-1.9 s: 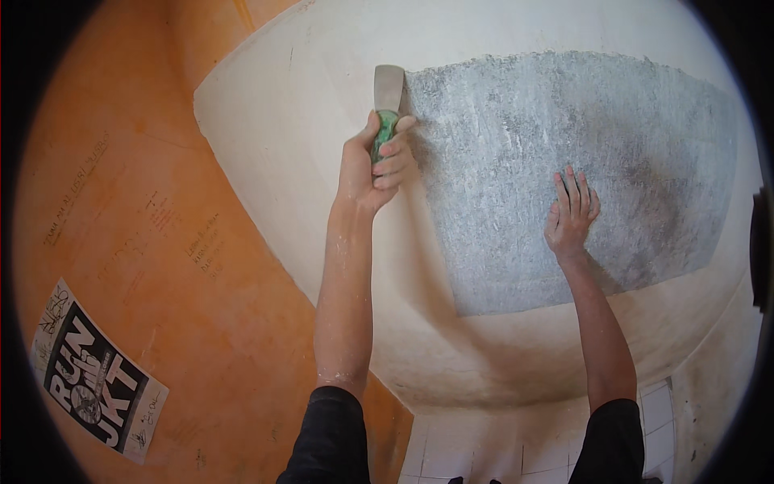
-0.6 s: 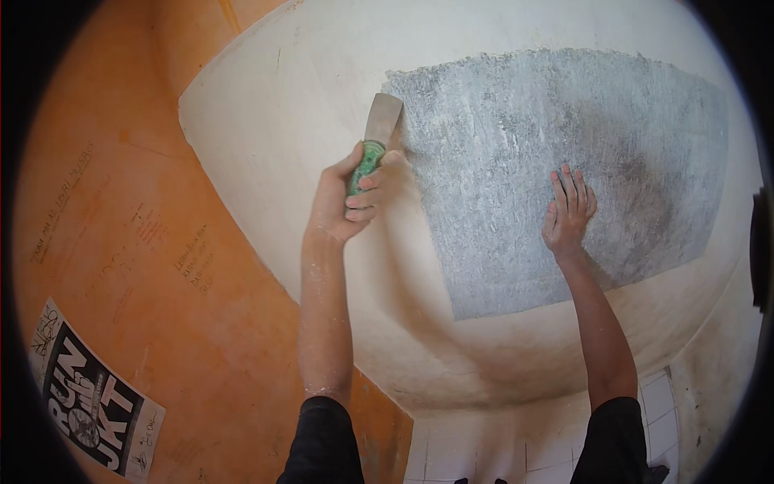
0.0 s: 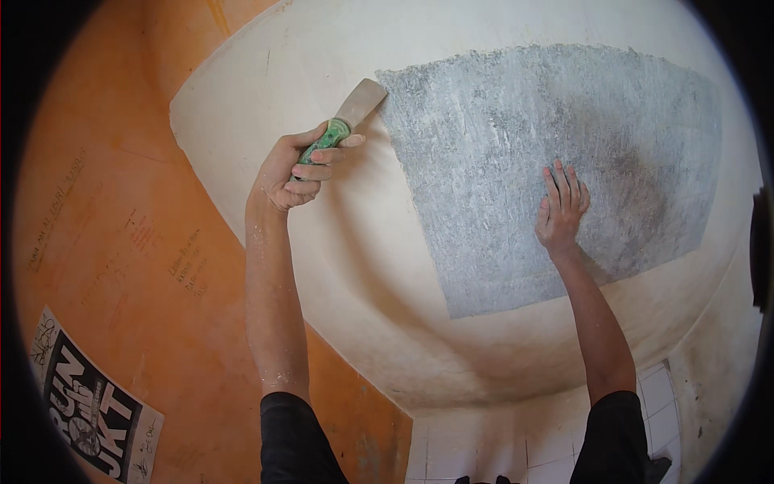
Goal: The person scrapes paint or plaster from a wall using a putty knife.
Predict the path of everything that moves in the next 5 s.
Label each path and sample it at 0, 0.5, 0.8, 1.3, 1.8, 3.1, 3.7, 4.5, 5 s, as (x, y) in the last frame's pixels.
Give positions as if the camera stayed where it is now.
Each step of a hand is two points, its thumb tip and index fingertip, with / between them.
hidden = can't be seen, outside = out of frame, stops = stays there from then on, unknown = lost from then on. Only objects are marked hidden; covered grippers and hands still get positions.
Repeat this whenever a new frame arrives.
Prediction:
putty knife with green handle: (342, 125) (362, 114) (380, 112) (426, 243) (447, 310) (472, 338) (460, 335) (468, 335) (486, 336)
left hand: (324, 126)/(356, 139) (345, 116)/(381, 130) (367, 114)/(398, 131) (408, 251)/(444, 245) (436, 315)/(461, 318) (463, 342)/(483, 351) (454, 340)/(475, 343) (459, 335)/(478, 338) (472, 338)/(492, 341)

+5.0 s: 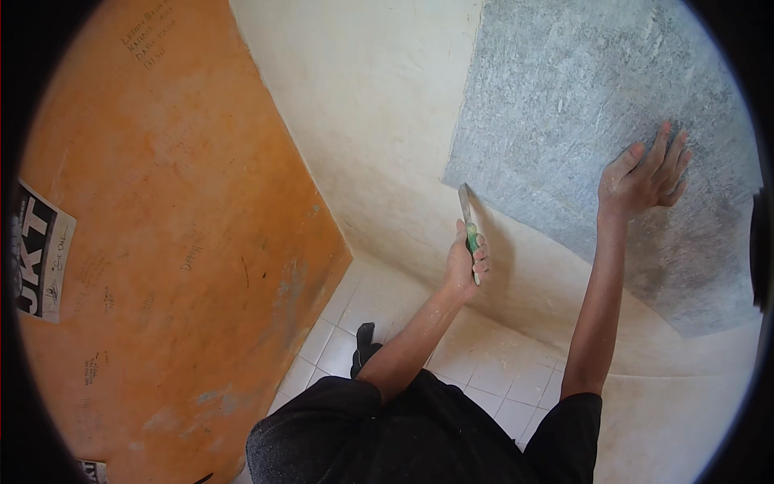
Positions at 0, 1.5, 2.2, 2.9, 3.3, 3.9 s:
putty knife with green handle: (470, 229) (457, 232) (457, 226) (455, 222) (461, 224) (466, 226)
left hand: (454, 219)/(473, 238) (447, 236)/(461, 251) (445, 231)/(464, 246) (445, 227)/(465, 244) (449, 227)/(458, 233) (356, 123)/(324, 100)
right hand: (640, 145)/(660, 122) (581, 179)/(634, 172) unknown

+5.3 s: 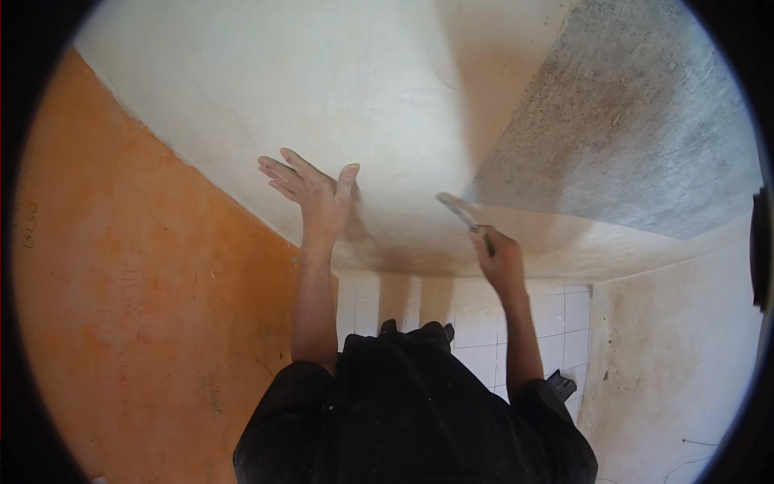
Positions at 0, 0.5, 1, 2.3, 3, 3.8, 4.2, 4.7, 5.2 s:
putty knife with green handle: (473, 225) (493, 239) (472, 228) (487, 232) (463, 223) (487, 228) (476, 231) stops
right hand: (473, 237)/(479, 237) (491, 247)/(497, 247) (476, 238)/(483, 239) (483, 243)/(490, 243) (466, 234)/(474, 230) (480, 236)/(485, 233) (480, 237)/(487, 240) (476, 243)/(484, 254) (472, 240)/(480, 255)

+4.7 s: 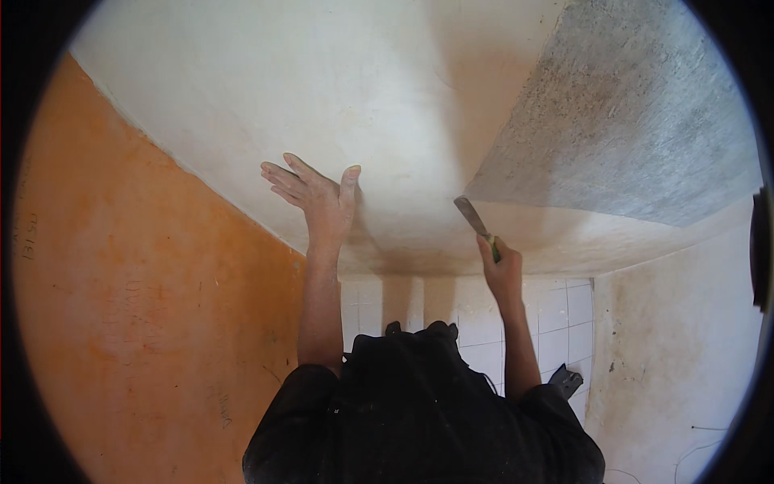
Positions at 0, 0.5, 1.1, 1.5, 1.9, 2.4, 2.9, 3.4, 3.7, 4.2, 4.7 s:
putty knife with green handle: (484, 234) (480, 229) (476, 239) (475, 229) (490, 232) (469, 225) (485, 226) (453, 236) (442, 239) (447, 235) (448, 238)
right hand: (479, 240)/(487, 250) (475, 236)/(484, 252) (475, 243)/(484, 257) (475, 236)/(482, 244) (481, 237)/(489, 247) (470, 233)/(480, 239) (479, 234)/(487, 240) (453, 242)/(442, 263) stops

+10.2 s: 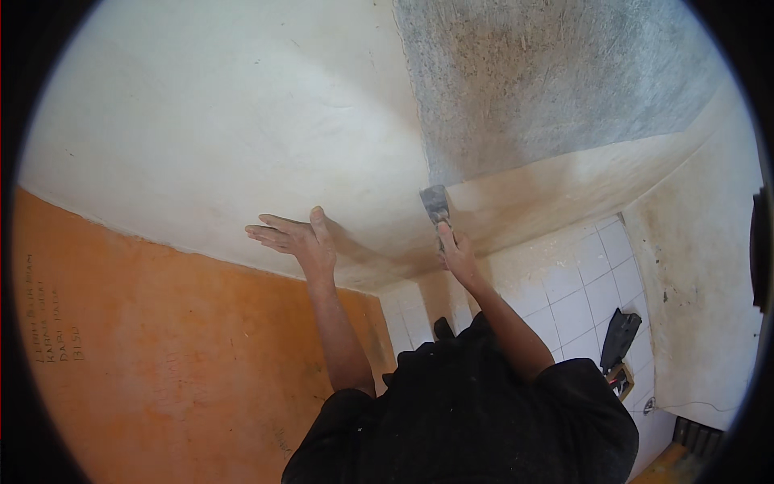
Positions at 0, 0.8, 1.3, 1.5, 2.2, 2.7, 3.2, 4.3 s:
putty knife with green handle: (440, 219) (436, 199) (442, 178) (439, 218) (444, 222) (443, 229) (443, 225) (441, 221)
right hand: (440, 223)/(443, 251) (435, 205)/(438, 236) (440, 194)/(435, 221) (443, 221)/(436, 240) (450, 231)/(440, 247) (447, 236)/(438, 253) (448, 231)/(438, 252) (447, 227)/(439, 249)

